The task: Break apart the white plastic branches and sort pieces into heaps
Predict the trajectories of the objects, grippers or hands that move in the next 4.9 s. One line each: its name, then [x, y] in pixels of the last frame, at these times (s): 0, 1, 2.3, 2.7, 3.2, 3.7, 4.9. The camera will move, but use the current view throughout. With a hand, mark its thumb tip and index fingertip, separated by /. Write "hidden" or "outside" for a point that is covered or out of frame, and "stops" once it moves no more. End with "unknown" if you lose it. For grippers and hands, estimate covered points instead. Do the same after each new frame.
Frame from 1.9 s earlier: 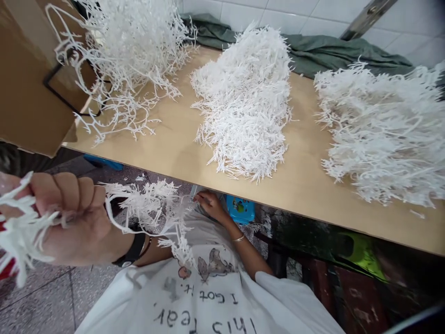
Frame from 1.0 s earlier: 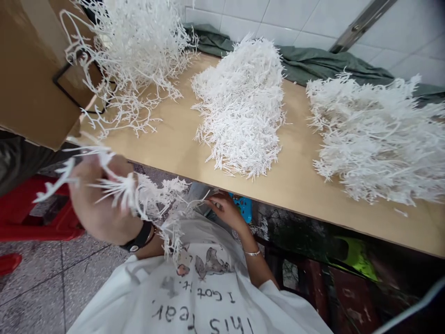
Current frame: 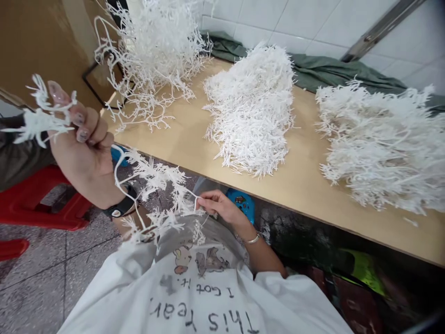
white plastic branch: [136, 176] [194, 179] hidden [224, 161] [229, 185] [238, 190] [231, 192]
left hand: [62, 84]/[72, 120] [202, 166]/[193, 181] unknown
right hand: [198, 199]/[195, 209] [237, 201]/[228, 198] [363, 100]/[346, 108] [284, 126]/[267, 134] [241, 176]/[253, 200] [273, 177]/[266, 204] [278, 165]/[269, 186]

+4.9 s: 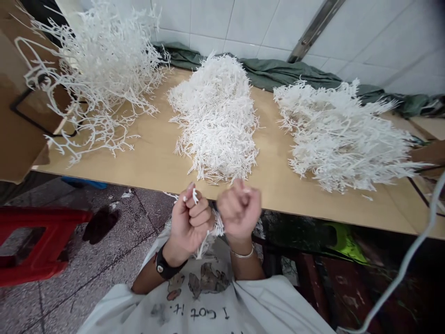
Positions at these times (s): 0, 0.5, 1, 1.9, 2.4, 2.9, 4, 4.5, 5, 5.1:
white plastic branch: [202, 218] [189, 198] [196, 206] [169, 223] [179, 228] [137, 214] [188, 209] [184, 213] stops
left hand: [191, 178]/[186, 207] [162, 177]/[201, 171] unknown
right hand: [242, 182]/[240, 202] [237, 164]/[234, 162] [211, 193]/[212, 200] [188, 210]/[191, 210] [249, 208]/[239, 229] [249, 140]/[249, 138] [217, 145]/[206, 170] [219, 173]/[189, 202] unknown

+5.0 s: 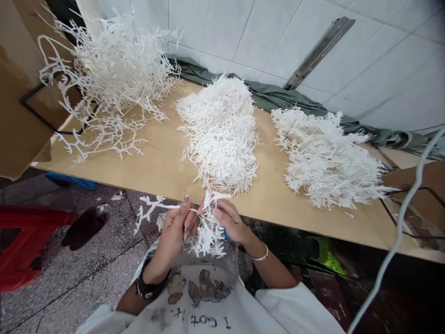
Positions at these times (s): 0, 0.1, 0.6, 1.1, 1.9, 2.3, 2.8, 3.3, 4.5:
white plastic branch: [197, 221] [198, 221] [203, 227] [228, 239] [197, 229] [196, 225] [204, 226] [179, 248] [219, 231]
left hand: [191, 197]/[183, 230] [192, 198]/[183, 231] [192, 209]/[184, 243] [207, 234]/[197, 271] [188, 214]/[190, 246] [185, 211]/[187, 242] [193, 222]/[188, 254] [170, 229]/[166, 267] unknown

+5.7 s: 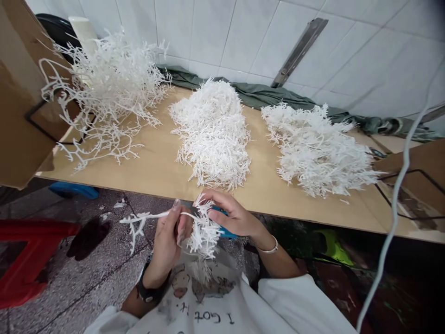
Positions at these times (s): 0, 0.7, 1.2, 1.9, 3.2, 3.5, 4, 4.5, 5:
white plastic branch: [193, 225] [225, 237] [201, 242] [199, 215] [195, 227] [196, 224] [194, 234] [197, 222] [193, 220]
left hand: [183, 202]/[180, 234] [211, 236]/[205, 271] [191, 222]/[188, 261] [215, 210]/[207, 213] [193, 200]/[209, 204] [205, 197]/[208, 212] [213, 212]/[216, 223] [201, 189]/[206, 196] [196, 191]/[200, 207]
right hand: [208, 214]/[198, 209] [273, 167]/[289, 199] [265, 147]/[270, 157] [223, 200]/[247, 209] [217, 202]/[228, 223] [224, 195]/[213, 211] [326, 161]/[300, 179] [220, 175]/[217, 176] [235, 160]/[233, 151]

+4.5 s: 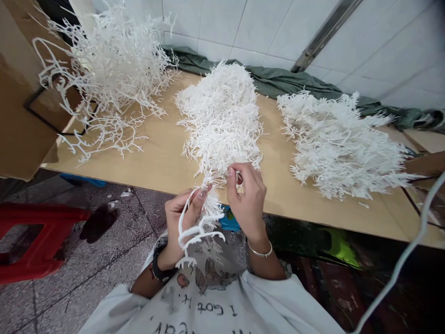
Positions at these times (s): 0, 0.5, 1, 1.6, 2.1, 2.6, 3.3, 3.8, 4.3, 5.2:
white plastic branch: [203, 225] [198, 223] [198, 232] [187, 243] [186, 238] [194, 239] [194, 244] [196, 241] [182, 247] [167, 220]
left hand: [208, 190]/[212, 197] [203, 191]/[206, 208] [200, 200]/[202, 210] [182, 218]/[192, 237] [193, 207]/[199, 211] [200, 210]/[201, 226] [199, 207]/[202, 216] [199, 209]/[214, 213] [189, 213]/[199, 255] unknown
right hand: [229, 174]/[226, 175] [247, 158]/[245, 147] [207, 207]/[216, 226] [284, 207]/[264, 225] [220, 210]/[231, 199] [217, 211]/[230, 233] [246, 153]/[253, 144] [210, 219]/[209, 225] [257, 226]/[239, 211] [206, 189]/[207, 205]

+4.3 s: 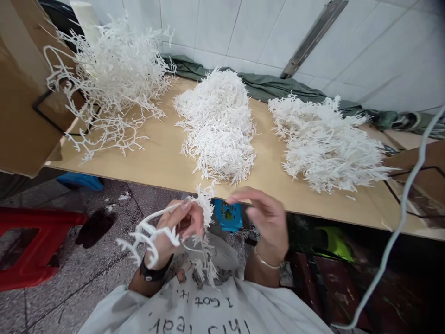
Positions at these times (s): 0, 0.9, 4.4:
white plastic branch: [184, 227] [170, 202] hidden
right hand: [250, 209]/[235, 197] [205, 175]/[205, 189] unknown

